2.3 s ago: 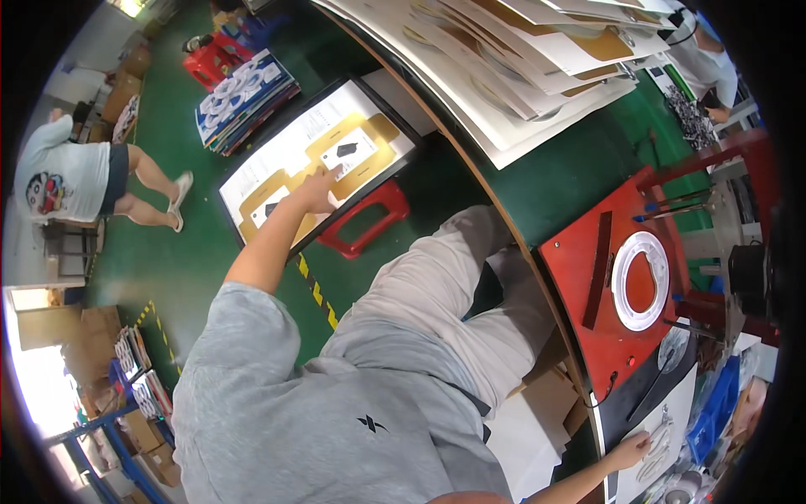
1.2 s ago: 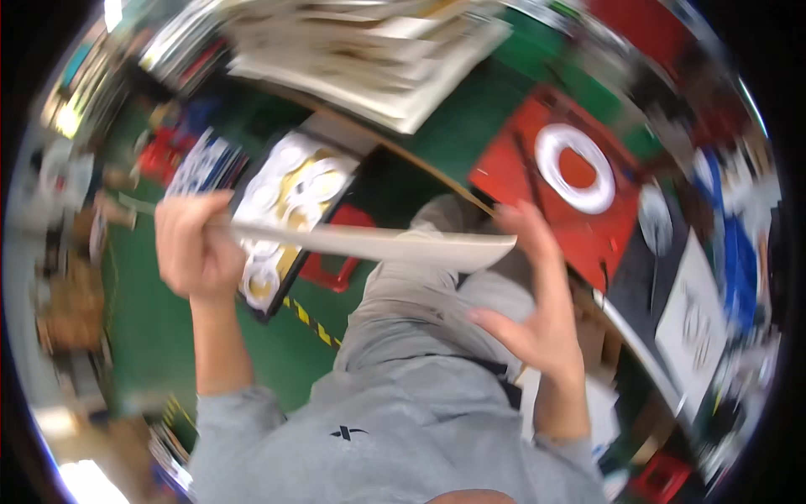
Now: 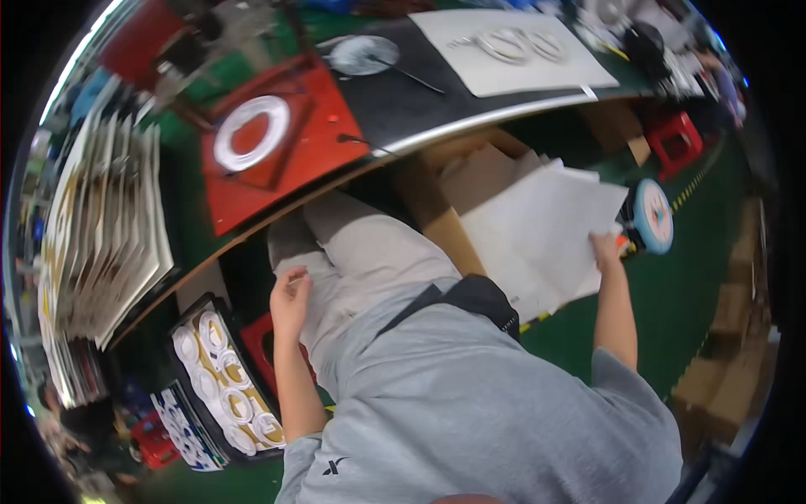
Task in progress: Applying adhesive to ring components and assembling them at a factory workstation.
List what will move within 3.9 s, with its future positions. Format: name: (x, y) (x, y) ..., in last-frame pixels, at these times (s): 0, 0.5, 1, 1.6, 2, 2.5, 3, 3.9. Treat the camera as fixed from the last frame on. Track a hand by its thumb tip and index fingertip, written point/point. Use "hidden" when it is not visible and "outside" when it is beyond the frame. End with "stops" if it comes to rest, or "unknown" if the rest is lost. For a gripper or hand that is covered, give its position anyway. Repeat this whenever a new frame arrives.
white and gold printed cardboard sheet: (544, 237) (509, 217) stops
yellowish toothed ring with strap and clip: hidden hidden hidden hidden hidden (42, 283) (37, 274) (60, 243)
left hand: (307, 280)/(305, 271) (283, 261)/(272, 264) (316, 289)/(308, 290) (296, 282)/(295, 287) (311, 280)/(308, 286) (286, 340)/(283, 320) (38, 277)/(33, 280) (49, 258)/(46, 253)
right hand: (588, 233)/(595, 230) (544, 227)/(556, 240) (330, 214)/(330, 193) (369, 248)/(376, 243) (287, 232)/(289, 226) (283, 207)/(263, 167) (300, 310)/(300, 312) (296, 298)/(297, 303)

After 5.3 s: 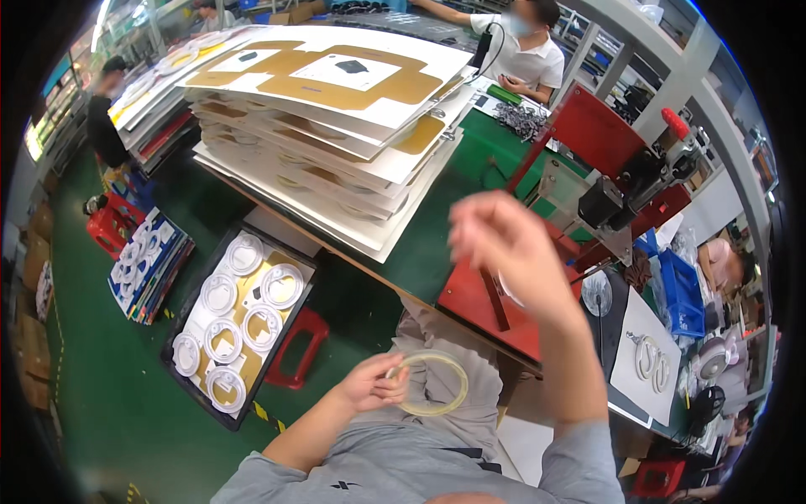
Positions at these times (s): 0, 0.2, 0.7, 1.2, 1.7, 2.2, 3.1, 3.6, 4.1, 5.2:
white and gold printed cardboard sheet: (330, 68) (341, 64) (343, 72) (416, 159) (575, 432) (537, 498) (559, 429) stops
yellowish toothed ring with strap and clip: (431, 383) (445, 385) (443, 379) (444, 382) (431, 387) (433, 382) (517, 378) (547, 367) (511, 369) (534, 368)
black-handled adhesive brush: (601, 330) (601, 330) (601, 330) (601, 330) (601, 330) (601, 330) (601, 330) (601, 330) (601, 330) (617, 342)
left hand: (398, 355)/(400, 378) (421, 359)/(423, 373) (420, 356)/(421, 368) (421, 360)/(423, 370) (408, 357)/(410, 371) (416, 352)/(422, 363) (485, 344)/(496, 348) (495, 369)/(512, 343) (475, 356)/(487, 334) (492, 328)/(516, 312)
right hand: (468, 224)/(459, 216) (456, 82)/(460, 109) (489, 74)/(466, 86) (577, 239)/(570, 207) outside outside (539, 374)/(530, 376) (575, 374)/(583, 355) (600, 347)/(608, 347) (621, 365)/(617, 354)

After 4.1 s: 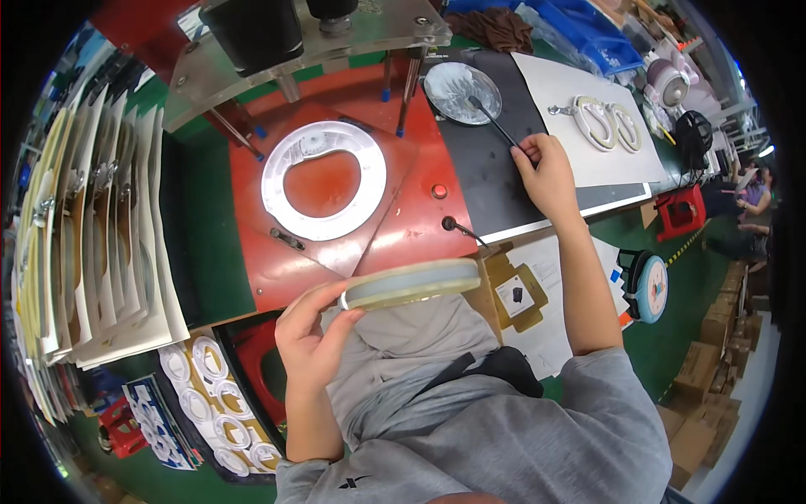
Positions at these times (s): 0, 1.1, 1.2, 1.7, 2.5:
yellowish toothed ring with strap and clip: (411, 285) (399, 323) (396, 311) (394, 336) (402, 349)
black-handled adhesive brush: (501, 131) (527, 149) (509, 184) (398, 246) (548, 159)
left hand: (356, 312)/(344, 282) (304, 322)/(304, 290) (295, 306)/(290, 270) (283, 323)/(277, 294) (354, 373)/(365, 353)
right hand: (516, 149)/(527, 142) (558, 173)/(542, 160) (556, 208)/(535, 186) (497, 241)/(466, 225) (594, 169)/(564, 155)

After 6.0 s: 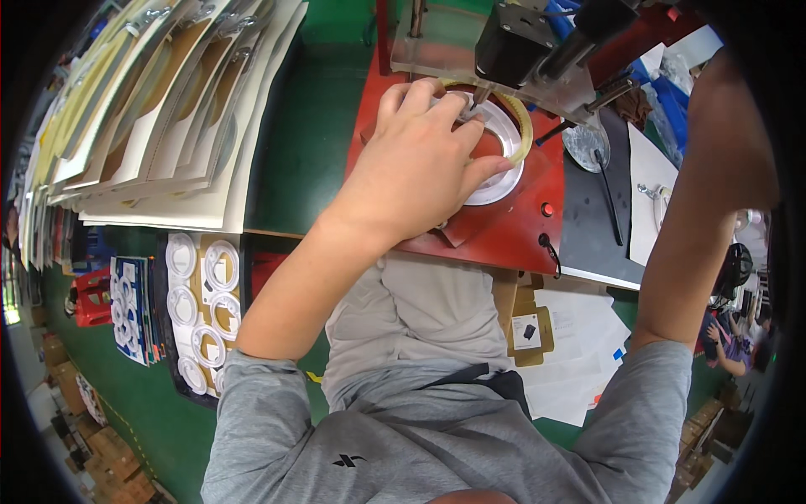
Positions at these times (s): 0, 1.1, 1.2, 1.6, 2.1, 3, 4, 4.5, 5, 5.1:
yellowish toothed ring with strap and clip: (481, 123) (481, 133) (481, 133) (480, 131) (477, 139) (474, 139) (469, 158) (471, 155) (475, 157) (478, 159)
left hand: (505, 167)/(489, 130) (340, 189)/(342, 176) (342, 189)/(344, 175) (399, 196)/(401, 179) (442, 208)/(445, 194) (410, 213)/(421, 199) (406, 219)/(407, 186) (422, 156)/(417, 138) (416, 150)/(424, 132) (419, 151)/(427, 133)
right hand: (718, 104)/(719, 89) (564, 235)/(569, 214) (563, 224)/(566, 201) (532, 193)/(523, 167) (521, 193)/(503, 173) (497, 197)/(487, 174) (472, 216)/(460, 193) (472, 218)/(460, 195) (483, 211)/(467, 183) (506, 172)/(499, 146)

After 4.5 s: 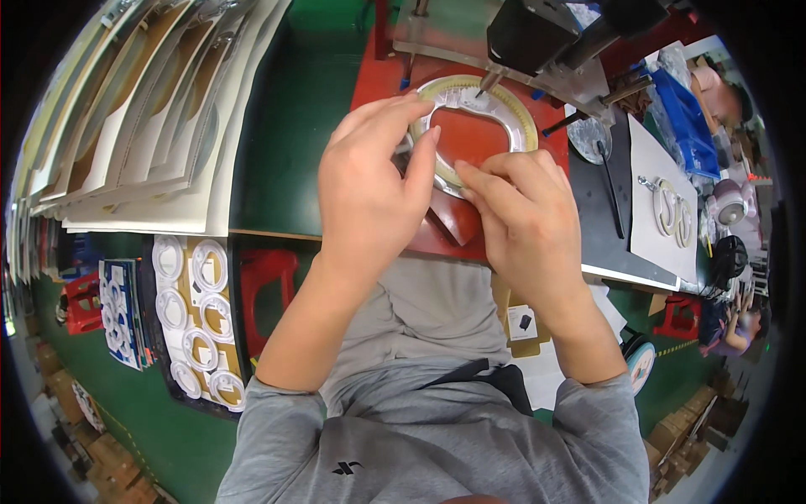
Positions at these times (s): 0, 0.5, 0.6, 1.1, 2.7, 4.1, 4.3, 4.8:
yellowish toothed ring with strap and clip: (474, 134) (477, 135) (478, 137) (469, 140) (455, 174) (550, 238) (585, 253) (665, 190)
white plastic ring housing: (471, 141) (471, 141) (471, 141) (471, 141) (458, 187) (566, 245) (590, 255) (665, 191)
left hand: (431, 132)/(425, 113) (421, 126)/(431, 108) (425, 128)/(434, 109) (426, 128)/(430, 112) (389, 189)/(402, 181) (529, 292)/(519, 264) (570, 294)/(571, 279) (495, 350)/(503, 341)
right hand: (482, 196)/(471, 172) (495, 188)/(480, 160) (517, 148)/(512, 122) (526, 121)/(510, 91) (730, 133)/(718, 118) (563, 300)/(551, 278) (599, 297)/(589, 280) (672, 215)/(661, 215)

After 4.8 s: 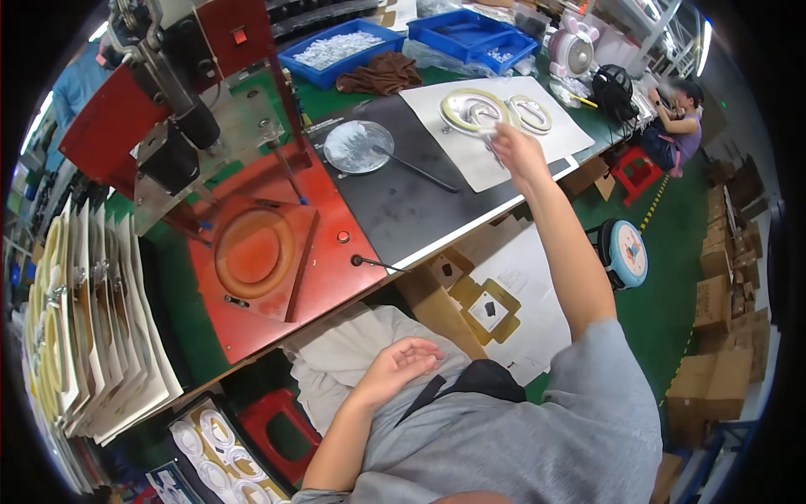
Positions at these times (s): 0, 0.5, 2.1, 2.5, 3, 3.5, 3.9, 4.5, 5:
yellowish toothed ring with strap and clip: (476, 112) (421, 100) (430, 103) stops
white plastic ring housing: (476, 112) (422, 100) (430, 103) stops
white plastic ring housing: (242, 464) (242, 464) (250, 470) (215, 390) (253, 252) stops
yellowish toothed ring with strap and clip: hidden (52, 354) (52, 354) (52, 354) (52, 354) (52, 354) (52, 354) (127, 441) (297, 422)
left hand: (432, 361)/(436, 349) (407, 345)/(413, 337) (239, 459)/(247, 462) (238, 431)/(202, 374) (294, 289)/(268, 243) (298, 328)/(290, 300) (62, 344)/(45, 325) (159, 434)/(154, 464) (268, 400)/(286, 401)
right hand: (496, 123)/(492, 133) (443, 111)/(445, 121) (326, 382)/(329, 390) (323, 382)/(325, 391) (322, 382)/(327, 390) (325, 385)/(328, 394) (318, 376)/(320, 386) (317, 370)/(317, 381) (315, 425)/(306, 415)

